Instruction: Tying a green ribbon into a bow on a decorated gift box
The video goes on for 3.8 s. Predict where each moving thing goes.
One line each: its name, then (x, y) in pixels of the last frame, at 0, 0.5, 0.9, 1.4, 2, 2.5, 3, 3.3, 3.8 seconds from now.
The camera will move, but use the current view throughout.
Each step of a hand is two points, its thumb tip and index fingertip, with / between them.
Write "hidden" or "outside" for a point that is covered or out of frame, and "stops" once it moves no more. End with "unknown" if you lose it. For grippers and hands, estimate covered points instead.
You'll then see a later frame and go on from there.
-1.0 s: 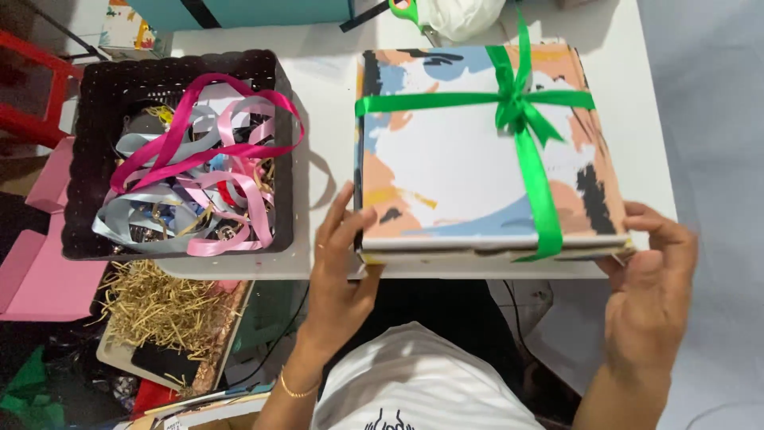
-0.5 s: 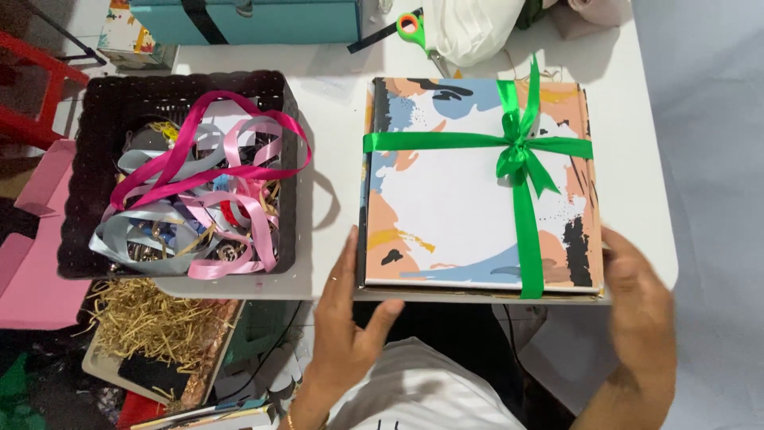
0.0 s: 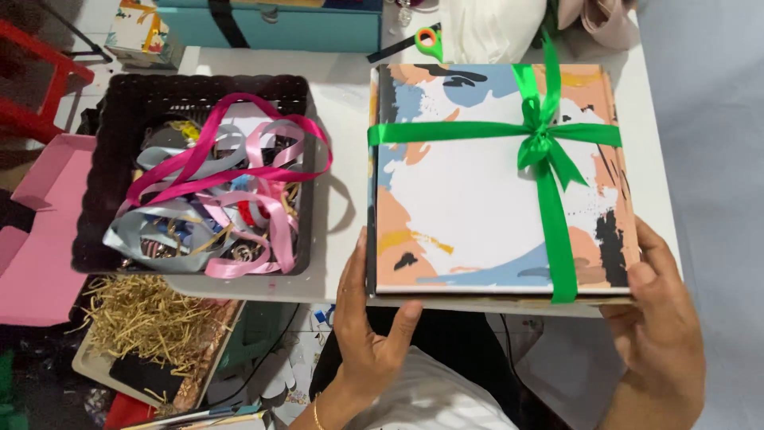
patterned gift box with green ribbon bow: (499, 177) (467, 30) outside (432, 113) (491, 189) (467, 207) (471, 205) stops
left hand: (413, 301)/(361, 244) (421, 314)/(369, 256) (416, 311)/(400, 270) (296, 317)/(270, 228) (408, 259)/(383, 229) (358, 320)/(329, 281) (364, 312)/(342, 271) (373, 294)/(352, 263) (367, 300)/(344, 269)
right hand: (635, 261)/(620, 216) (611, 35)/(574, 23) outside (612, 214)/(617, 139) (627, 262)/(628, 221) (620, 249)/(619, 220) (623, 252)/(618, 218) (624, 256)/(616, 220) (625, 258)/(619, 222)

